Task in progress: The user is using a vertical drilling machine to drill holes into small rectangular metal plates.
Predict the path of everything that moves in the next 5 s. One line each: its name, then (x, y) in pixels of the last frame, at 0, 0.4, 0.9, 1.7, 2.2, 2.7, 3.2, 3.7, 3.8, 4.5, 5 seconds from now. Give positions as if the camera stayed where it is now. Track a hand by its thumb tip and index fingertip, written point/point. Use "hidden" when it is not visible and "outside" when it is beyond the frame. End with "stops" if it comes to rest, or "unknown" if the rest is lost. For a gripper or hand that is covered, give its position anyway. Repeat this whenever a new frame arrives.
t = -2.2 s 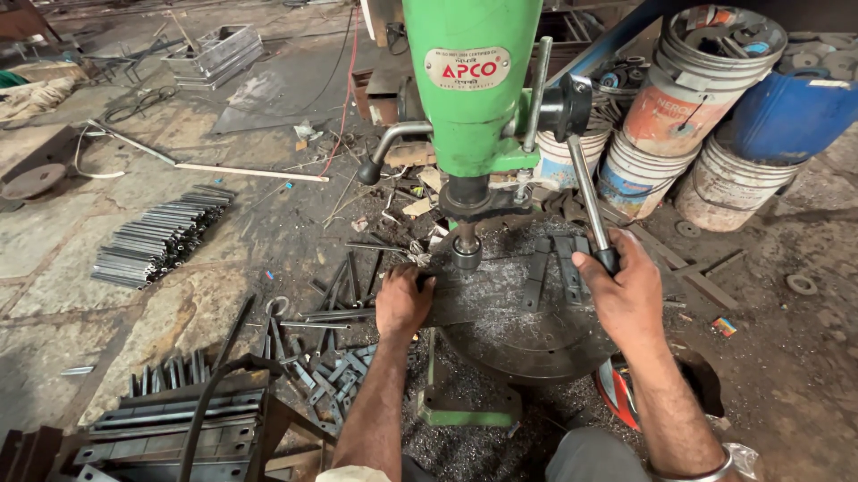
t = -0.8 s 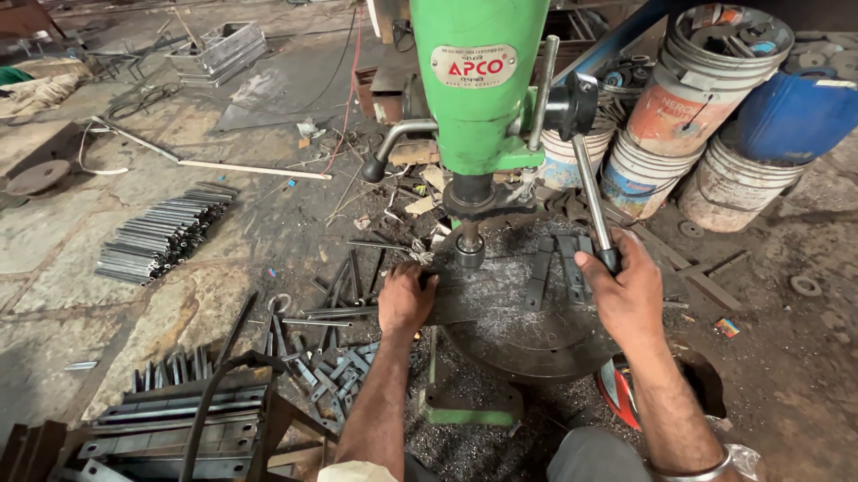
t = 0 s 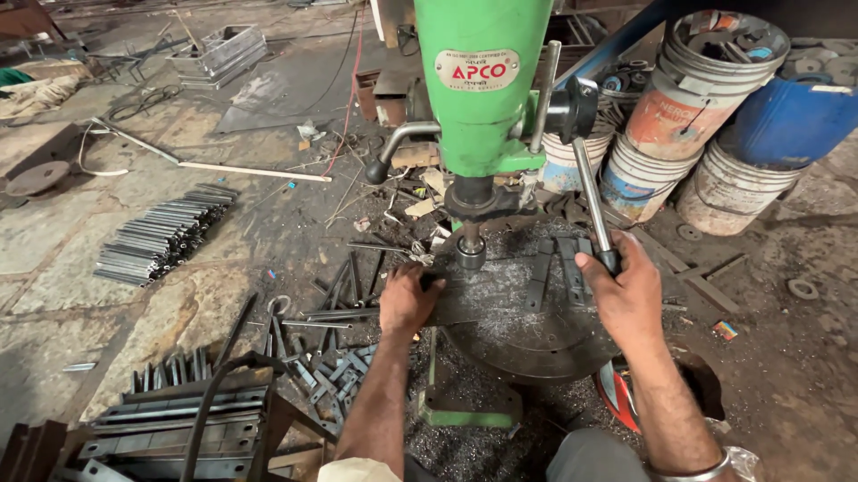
chrome drill feed lever with black grip: (593, 201) (592, 202) (593, 202) (590, 202) (592, 203) (593, 202) (594, 201) (585, 200) (588, 201) (621, 168) (628, 156)
rectangular flat metal plate: (449, 274) (449, 275) (449, 275) (449, 275) (450, 274) (450, 275) (452, 274) (451, 275) (452, 275) (455, 268) (471, 289)
left hand: (440, 283)/(425, 270) (445, 289)/(426, 274) (446, 289)/(426, 273) (445, 289)/(425, 274) (446, 287)/(425, 269) (446, 288)/(426, 273) (447, 287)/(429, 272) (447, 286)/(428, 271) (447, 286)/(428, 271) (449, 284)/(436, 270) (461, 296)/(453, 279)
right hand: (581, 258)/(599, 242) (579, 258)/(597, 242) (579, 258)/(599, 244) (578, 258)/(597, 242) (579, 257)/(595, 243) (578, 257)/(595, 243) (581, 256)/(597, 241) (569, 246)/(586, 239) (571, 246)/(587, 238) (616, 203)/(619, 157) (624, 182)/(629, 167)

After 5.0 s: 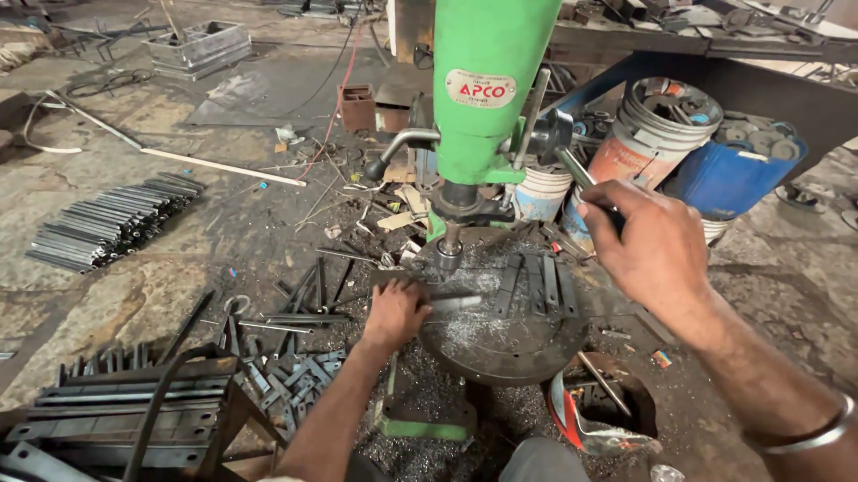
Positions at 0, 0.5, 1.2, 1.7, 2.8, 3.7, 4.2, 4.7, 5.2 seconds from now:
chrome drill feed lever with black grip: (589, 187) (596, 190) (595, 200) (590, 201) (576, 211) (556, 207) stops
rectangular flat metal plate: (441, 305) (430, 287) (426, 290) (426, 290) (426, 287) (418, 283) stops
left hand: (431, 312)/(424, 295) (422, 299)/(417, 297) (419, 298)/(406, 281) (431, 298)/(403, 273) (430, 298)/(404, 276) (424, 295)/(396, 273) stops
right hand: (585, 210)/(589, 197) (589, 216)/(594, 206) (586, 224)/(597, 212) (581, 220)/(593, 212) (558, 266)/(568, 228) (544, 257)/(549, 245) stops

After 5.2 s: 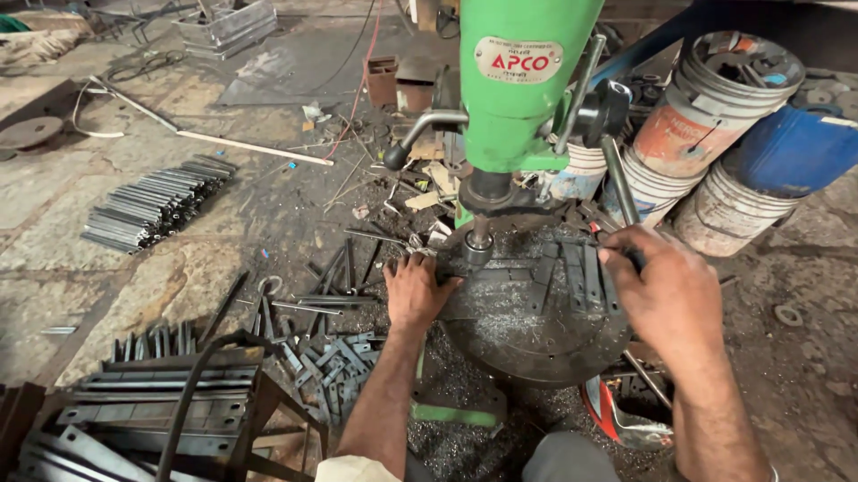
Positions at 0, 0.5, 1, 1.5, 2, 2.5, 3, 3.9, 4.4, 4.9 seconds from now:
left hand: (460, 284)/(431, 263) (384, 246)/(391, 247) (418, 252)/(414, 252) (442, 273)/(434, 258) (434, 258)/(424, 255) (433, 266)/(430, 255) (441, 279)/(432, 258) (438, 273)/(423, 237) (442, 268)/(438, 240) (438, 272)/(441, 240)

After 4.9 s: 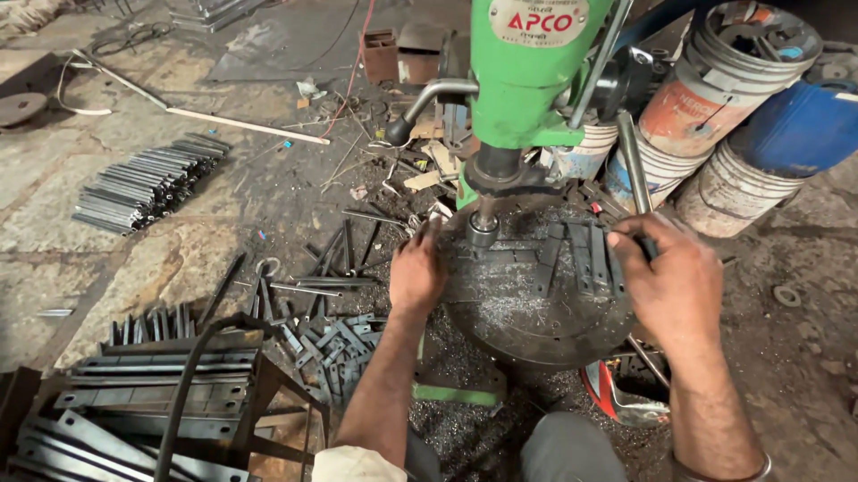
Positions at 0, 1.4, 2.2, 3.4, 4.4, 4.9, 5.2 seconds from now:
left hand: (435, 255)/(439, 223) (441, 257)/(440, 226) (437, 264)/(449, 237) (437, 270)/(451, 241) (442, 265)/(449, 251) (431, 254)/(417, 212) (441, 259)/(445, 244)

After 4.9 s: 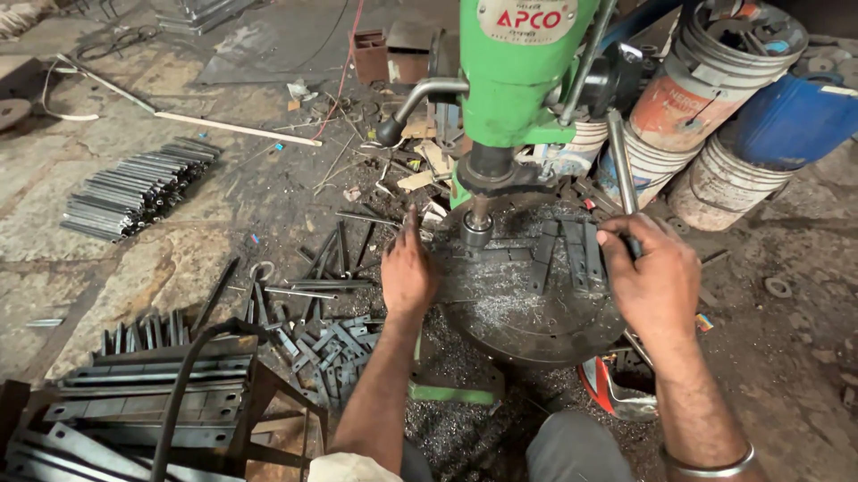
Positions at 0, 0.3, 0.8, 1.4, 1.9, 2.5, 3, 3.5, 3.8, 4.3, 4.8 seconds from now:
chrome drill feed lever with black grip: (625, 183) (626, 184) (626, 182) (626, 183) (625, 185) (623, 185) (624, 185) (619, 186) (615, 187) (614, 190) (669, 156)
left hand: (419, 247)/(404, 204) (429, 252)/(434, 237) (427, 259)/(436, 219) (421, 253)/(440, 211) (424, 257)/(437, 228) (432, 247)/(440, 240) (432, 254)/(442, 234) (420, 251)/(417, 207) (426, 254)/(433, 243) (432, 258)/(436, 242) (453, 266)/(447, 256)
right hand: (604, 235)/(610, 224) (604, 236)/(610, 225) (605, 235)/(612, 225) (603, 234)/(610, 227) (602, 235)/(609, 228) (601, 235)/(607, 228) (599, 235)/(607, 227) (596, 235)/(603, 226) (591, 237)/(597, 228) (589, 239)/(596, 231) (657, 179)/(685, 158)

